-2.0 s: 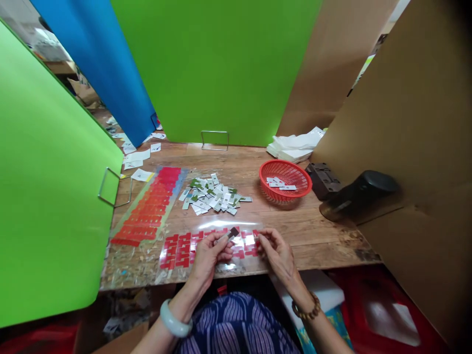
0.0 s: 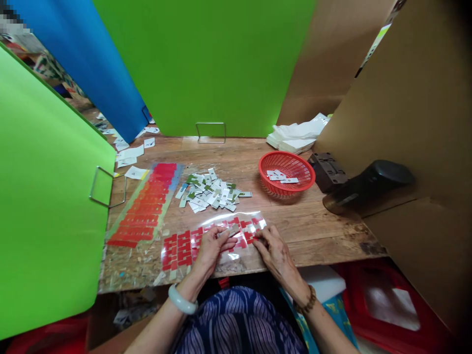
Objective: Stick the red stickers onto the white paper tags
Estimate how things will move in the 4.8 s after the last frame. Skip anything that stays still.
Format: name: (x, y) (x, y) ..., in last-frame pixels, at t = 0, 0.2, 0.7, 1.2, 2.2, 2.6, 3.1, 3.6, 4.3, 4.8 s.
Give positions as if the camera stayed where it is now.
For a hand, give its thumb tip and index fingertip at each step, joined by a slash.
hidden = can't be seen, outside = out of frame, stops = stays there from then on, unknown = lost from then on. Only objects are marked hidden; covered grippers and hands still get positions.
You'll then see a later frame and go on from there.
white paper tag: (232, 231) (232, 231) (232, 231) (231, 231) (229, 249) (230, 249) (230, 249) (231, 248) (229, 244) (229, 245)
red sticker: hidden hidden (256, 247) (262, 250) (237, 251) (238, 251) (238, 251) (239, 251) (238, 246) (236, 247)
left hand: (232, 230)/(228, 232) (232, 230)/(229, 232) (233, 230)/(231, 232) (232, 230)/(232, 231) (236, 258)/(235, 244) (238, 257)/(237, 244) (238, 257)/(237, 243) (241, 252)/(237, 244) (238, 246)/(234, 239) (236, 248)/(233, 240)
right hand: (259, 239)/(255, 240) (259, 240)/(256, 243) (259, 249)/(260, 253) (269, 251)/(270, 255) (248, 250)/(247, 255) (249, 249)/(248, 254) (249, 250)/(248, 255) (249, 250)/(248, 255) (248, 245)/(248, 250) (247, 243)/(245, 248)

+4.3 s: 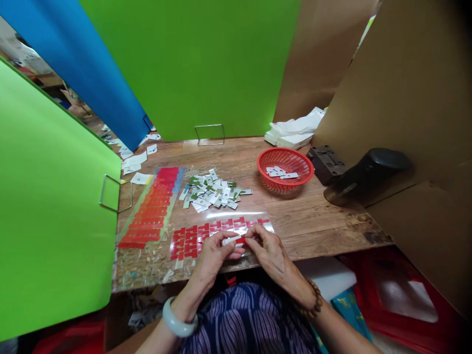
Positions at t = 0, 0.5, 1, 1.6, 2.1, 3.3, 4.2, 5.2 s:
left hand: (240, 241)/(237, 235) (239, 243)/(236, 236) (238, 243)/(235, 236) (237, 242)/(234, 235) (239, 239)/(236, 233) (221, 221)/(228, 224) (222, 226)/(221, 230) (223, 229)/(219, 227)
right hand: (250, 239)/(250, 244) (249, 238)/(247, 243) (249, 237)/(247, 242) (252, 231)/(251, 220) (242, 232)/(247, 236) (230, 217)/(226, 222) (247, 219)/(244, 221) (243, 221)/(242, 224)

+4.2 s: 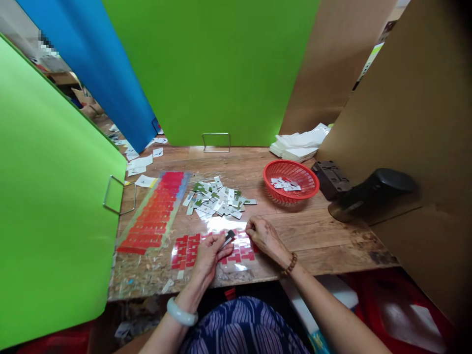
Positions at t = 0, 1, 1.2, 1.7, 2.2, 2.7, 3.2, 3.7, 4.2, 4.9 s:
white paper tag: (228, 238) (226, 237) (225, 237) (229, 241) (235, 250) stops
red sticker: hidden hidden (241, 234) (243, 239) (243, 251) stops
left hand: (227, 237)/(225, 240) (227, 239)/(223, 237) (227, 239)/(223, 237) (234, 247)/(231, 237) (243, 256)/(241, 244) (243, 257)/(241, 245) (242, 255)/(241, 245) (243, 251)/(239, 244) stops
right hand: (251, 231)/(249, 232) (248, 232)/(247, 235) (246, 237)/(245, 239) (252, 239)/(253, 242) (255, 252)/(254, 257) (256, 253)/(251, 258) (254, 252)/(251, 257) (250, 252)/(250, 257) (250, 249)/(249, 254) (250, 247)/(248, 251)

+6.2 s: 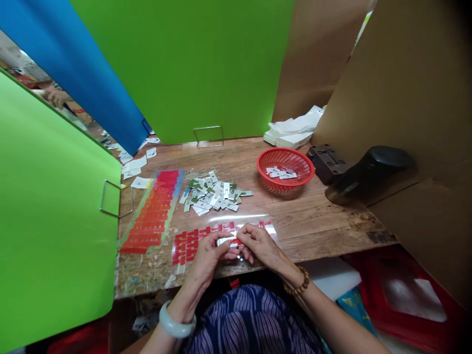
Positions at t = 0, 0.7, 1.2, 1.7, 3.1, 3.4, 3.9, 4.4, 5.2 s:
white paper tag: (229, 243) (277, 175) hidden hidden hidden hidden hidden hidden hidden
white paper tag: (246, 194) (246, 194) (245, 196) (248, 196) (230, 232) (231, 232) (231, 232) (230, 232) (230, 238)
red sticker: (236, 243) (281, 174) hidden hidden hidden hidden hidden hidden hidden
right hand: (237, 236)/(239, 241) (243, 191)/(240, 190) (248, 200)/(248, 199) (251, 199)/(249, 198) (254, 230)/(248, 230) (253, 229)/(250, 232) (254, 230)/(250, 233) (252, 229)/(250, 233) (249, 235)/(252, 237)

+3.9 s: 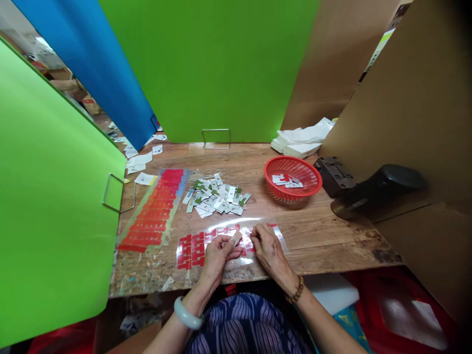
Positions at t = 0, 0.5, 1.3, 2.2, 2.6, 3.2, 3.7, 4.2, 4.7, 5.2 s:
white paper tag: (235, 238) (233, 238) (234, 244) (238, 249) (238, 249) (238, 249) (236, 247) stops
red sticker: hidden (250, 235) (247, 243) (244, 250) (244, 249) stops
left hand: (238, 238)/(235, 241) (239, 240)/(235, 236) (240, 252)/(236, 240) (247, 258)/(243, 243) (246, 258)/(242, 243) (247, 258)/(242, 243) (246, 249)/(240, 243) (243, 251)/(238, 244) stops
right hand: (257, 237)/(254, 241) (256, 236)/(253, 240) (253, 242)/(256, 245) (254, 250)/(254, 254) (253, 250)/(254, 254) (253, 249)/(254, 254) (248, 251)/(249, 254) (251, 247)/(251, 251) (250, 247)/(250, 251) (250, 244)/(250, 239)

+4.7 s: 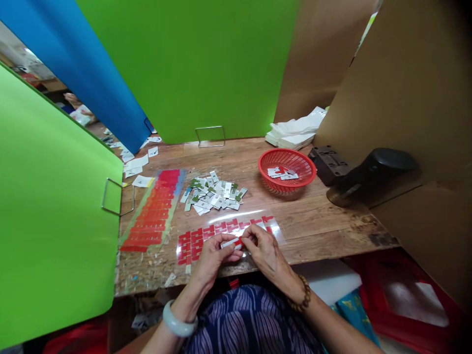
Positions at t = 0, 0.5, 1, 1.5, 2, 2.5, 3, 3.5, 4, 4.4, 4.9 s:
white paper tag: (231, 242) (230, 242) (232, 246) (264, 192) (290, 175) stops
white paper tag: hidden hidden hidden hidden (240, 194) (240, 221) (229, 230) (233, 232) stops
red sticker: (238, 243) (237, 242) (240, 246) (267, 197) hidden hidden hidden hidden hidden hidden hidden
left hand: (240, 244)/(237, 239) (239, 244)/(236, 240) (241, 245)/(237, 241) (233, 233)/(233, 230) (234, 236)/(232, 234) (234, 227)/(237, 228) (233, 232)/(233, 233) stops
right hand: (246, 239)/(246, 244) (246, 237)/(246, 232) (242, 236)/(244, 245) (264, 207)/(263, 204) (247, 196)/(238, 194) (244, 214)/(241, 218) (260, 237)/(253, 236) (258, 240)/(255, 244) (259, 243)/(253, 246) (258, 242)/(252, 242) (257, 241)/(255, 240)

